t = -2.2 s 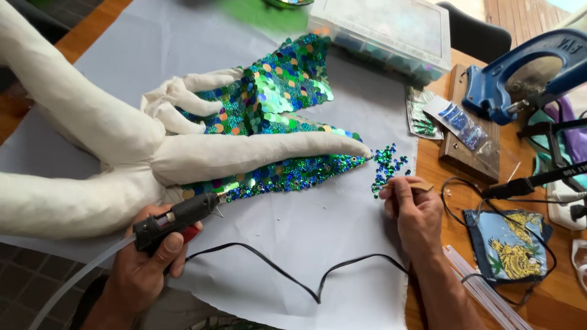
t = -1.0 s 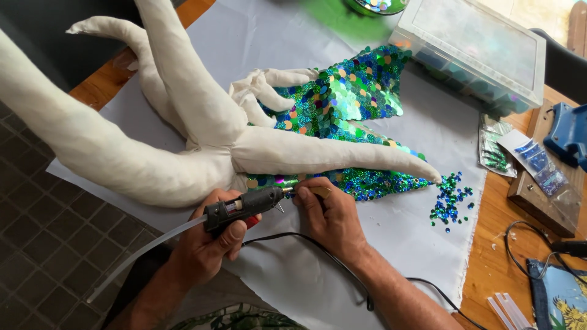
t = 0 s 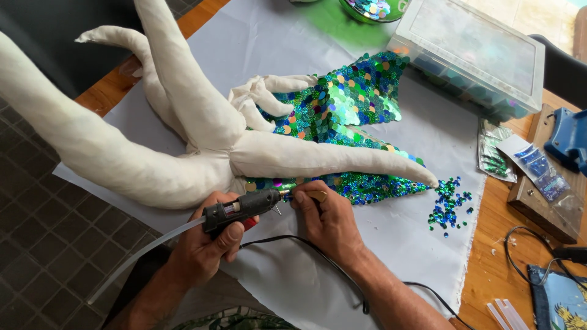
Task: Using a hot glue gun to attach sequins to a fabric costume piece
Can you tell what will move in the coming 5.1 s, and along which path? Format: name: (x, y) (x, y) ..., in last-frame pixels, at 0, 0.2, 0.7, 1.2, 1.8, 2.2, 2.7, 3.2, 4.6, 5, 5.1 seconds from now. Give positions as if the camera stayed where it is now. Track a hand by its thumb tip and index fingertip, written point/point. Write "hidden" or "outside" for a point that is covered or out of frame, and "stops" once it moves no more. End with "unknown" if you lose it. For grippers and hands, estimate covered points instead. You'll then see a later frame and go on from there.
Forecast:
black hot glue gun: (240, 209) (240, 208) (240, 208) (242, 209) (250, 203) (254, 201) (257, 197) (257, 200) (219, 227) (216, 223) (214, 220)
wooden-handled pick tool: (315, 195) (320, 193) (318, 194) (367, 197) (409, 216) (407, 213) (409, 212) (410, 215) (484, 233) (478, 230) (473, 226)
left hand: (237, 227)/(245, 212) (238, 225)/(245, 209) (238, 225)/(245, 209) (239, 226)/(246, 207) (260, 214)/(256, 192) (262, 213)/(258, 192) (266, 207)/(259, 189) (266, 215)/(247, 182) (242, 236)/(234, 233) (237, 235)/(229, 225) (236, 232)/(227, 223)
right hand: (299, 194)/(296, 194) (304, 192)/(300, 193) (301, 192)/(296, 191) (350, 195)/(343, 189) (391, 210)/(381, 209) (390, 208)/(380, 208) (390, 207)/(380, 206) (391, 205)/(381, 210) (466, 223)/(454, 229) (462, 221)/(449, 227) (458, 218)/(446, 226)

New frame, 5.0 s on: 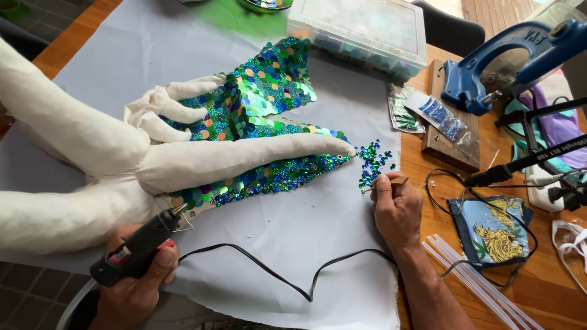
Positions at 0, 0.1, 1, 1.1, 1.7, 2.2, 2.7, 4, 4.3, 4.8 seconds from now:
black hot glue gun: (139, 246) (137, 244) (147, 236) (147, 236) (150, 236) (150, 237) (150, 236) (147, 234) (146, 232) (145, 229)
wooden-handled pick tool: (397, 181) (393, 179) (262, 181) (249, 179) (237, 185) (236, 189) (239, 187) (217, 190) (217, 190) (261, 198)
left hand: (166, 251)/(157, 244) (165, 249)/(155, 243) (169, 243)/(162, 235) (169, 244)/(162, 236) (172, 245)/(165, 236) (171, 245)/(163, 238) (171, 244)/(163, 237) (165, 240)/(163, 233) (163, 237)/(164, 227) (167, 234)/(162, 235)
right hand: (383, 176)/(375, 185) (379, 175)/(373, 185) (245, 179)/(241, 192) (230, 178)/(226, 191) (222, 187)/(219, 192) (218, 191)/(216, 194) (221, 190)/(219, 192) (215, 215)/(201, 204) (215, 212)/(197, 200) (239, 200)/(233, 195)

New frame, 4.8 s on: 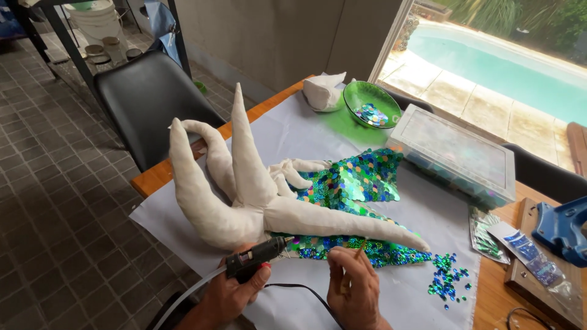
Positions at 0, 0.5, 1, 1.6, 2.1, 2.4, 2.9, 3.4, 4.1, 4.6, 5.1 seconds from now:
black hot glue gun: (255, 258) (257, 259) (253, 260) (256, 262) (256, 262) (256, 261) (258, 264) (233, 257) (267, 267) (253, 266) (251, 263)
wooden-handled pick tool: (352, 266) (314, 306) (330, 256) (328, 259) (331, 258) (339, 257) (324, 279) (358, 273) (390, 298) (507, 295) (508, 296)
left hand: (269, 268)/(263, 268) (287, 287)/(280, 277) (276, 275)/(270, 278) (274, 276)/(269, 276) (273, 273)/(269, 276) (274, 273)/(270, 273) (288, 292)/(278, 245) (241, 284)/(263, 270) (274, 279)/(280, 278) (261, 280)/(267, 274) (258, 279)/(270, 274)
right hand: (333, 261)/(334, 254) (296, 302)/(290, 302) (330, 253)/(317, 245) (311, 256)/(307, 256) (316, 254)/(311, 248) (322, 255)/(316, 253) (302, 280)/(296, 277) (340, 266)/(329, 263) (375, 286)/(367, 282) (497, 282)/(484, 289) (496, 286)/(484, 294)

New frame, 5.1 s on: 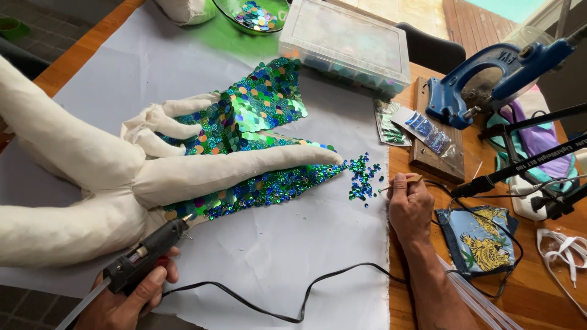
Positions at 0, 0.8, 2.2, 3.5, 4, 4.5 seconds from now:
black hot glue gun: (147, 254) (151, 250) (175, 233) (140, 253) stops
wooden-handled pick tool: (410, 180) (411, 178) (287, 189) (231, 206) (233, 207) (335, 187)
left hand: (161, 268)/(179, 253) (163, 263)/(176, 264) (183, 240)/(172, 258) (137, 273)/(165, 243) (139, 274)/(172, 247) (141, 278)/(171, 247)
right hand: (400, 174)/(392, 184) (398, 175)/(393, 184) (271, 192)/(267, 204) (213, 212)/(208, 214) (213, 212)/(208, 213) (319, 185)/(309, 189)

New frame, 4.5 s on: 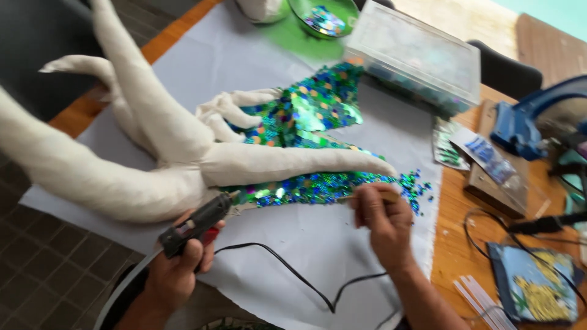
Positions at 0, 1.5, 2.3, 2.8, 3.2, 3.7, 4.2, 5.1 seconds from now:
black hot glue gun: (194, 225) (209, 215) (223, 211) (221, 212) (216, 213) (213, 215) stops
wooden-handled pick tool: (385, 195) (407, 201) (300, 190) (280, 201) (281, 196) (283, 192) (275, 201) (281, 190)
left hand: (194, 245)/(219, 223) (215, 226)/(225, 227) (231, 220)/(228, 220) (229, 221)/(223, 218) (220, 223)/(224, 218) (214, 225)/(225, 234) stops
right hand: (368, 191)/(357, 193) (389, 192)/(377, 200) (284, 189)/(278, 194) (263, 202)/(259, 205) (267, 197)/(262, 207) (270, 187)/(265, 204) (259, 200)/(257, 208) (262, 188)/(256, 216)

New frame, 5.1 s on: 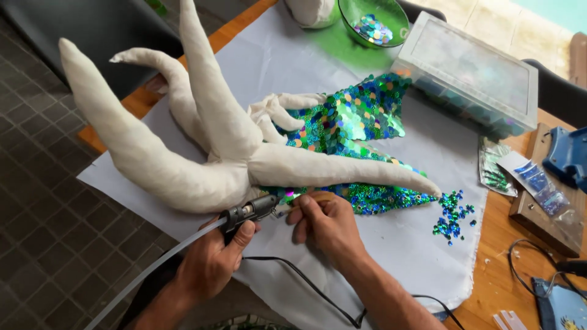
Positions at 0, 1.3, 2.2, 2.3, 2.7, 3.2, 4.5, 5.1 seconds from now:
black hot glue gun: (249, 213) (241, 219) (239, 225) (238, 222) (238, 220) (240, 219) (253, 217) (254, 215)
wooden-handled pick tool: (319, 197) (392, 283) (497, 213) (490, 217) (483, 219) (481, 218) (327, 200) (325, 203)
left hand: (249, 222)/(257, 234) (236, 233)/(260, 235) (239, 242)/(262, 233) (237, 236)/(259, 231) (235, 236)/(258, 230) (236, 233)/(260, 228) (254, 225)/(259, 252) (259, 226)/(253, 233)
right hand: (301, 193)/(292, 221) (390, 284)/(379, 262) (482, 209)/(465, 213) (473, 208)/(460, 212) (465, 210)/(456, 214) (462, 211)/(453, 215) (313, 198)/(305, 202) (311, 199)/(302, 203)

